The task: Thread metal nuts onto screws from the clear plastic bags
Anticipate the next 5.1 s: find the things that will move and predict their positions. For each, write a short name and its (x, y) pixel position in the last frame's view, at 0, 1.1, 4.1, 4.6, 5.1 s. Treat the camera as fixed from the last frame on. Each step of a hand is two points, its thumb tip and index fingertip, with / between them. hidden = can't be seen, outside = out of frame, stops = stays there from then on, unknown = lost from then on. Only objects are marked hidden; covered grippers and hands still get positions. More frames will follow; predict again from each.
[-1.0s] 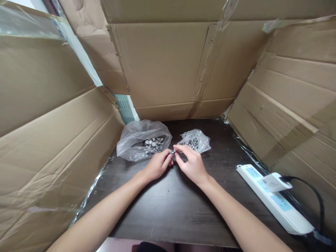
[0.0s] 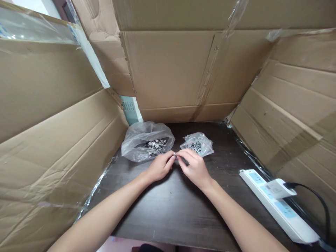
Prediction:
right hand: (180, 156)/(174, 157) (183, 155)/(176, 149) unknown

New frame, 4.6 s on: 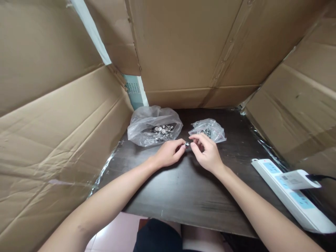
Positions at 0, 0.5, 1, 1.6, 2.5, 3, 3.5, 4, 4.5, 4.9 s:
silver metal screw: (186, 144) (187, 145) (193, 153) (187, 144) (188, 147) (188, 148) (188, 149) (188, 148) (190, 147) (190, 145)
small metal nut: (188, 144) (189, 145) (194, 153) (189, 145) (190, 147) (189, 148) (190, 148) (190, 148) (189, 147) (188, 145)
left hand: (186, 146)/(187, 150) (188, 147)/(187, 151) (191, 156)/(188, 159) (186, 148)/(185, 152) (188, 150)/(188, 152) (188, 150)/(187, 153) (188, 151)/(186, 155) (187, 152)/(188, 154) (189, 151)/(189, 151) (189, 149)/(187, 152)
right hand: (191, 142)/(188, 140) (191, 147)/(190, 147) (194, 144)/(201, 155) (191, 149)/(193, 151) (191, 148)/(193, 154) (192, 147)/(195, 154) (191, 146)/(197, 156) (191, 148)/(193, 154) (194, 145)/(195, 151) (195, 142)/(199, 154)

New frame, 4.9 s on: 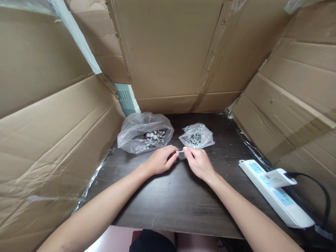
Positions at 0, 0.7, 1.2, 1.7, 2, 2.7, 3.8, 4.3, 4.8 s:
right hand: (184, 148)/(188, 159) (186, 154)/(182, 152) (182, 154)/(181, 152) (184, 154)/(182, 155) (188, 151)/(183, 154) (181, 155)/(180, 152) (182, 152)/(182, 156) (183, 152)/(184, 158) (182, 152)/(184, 159)

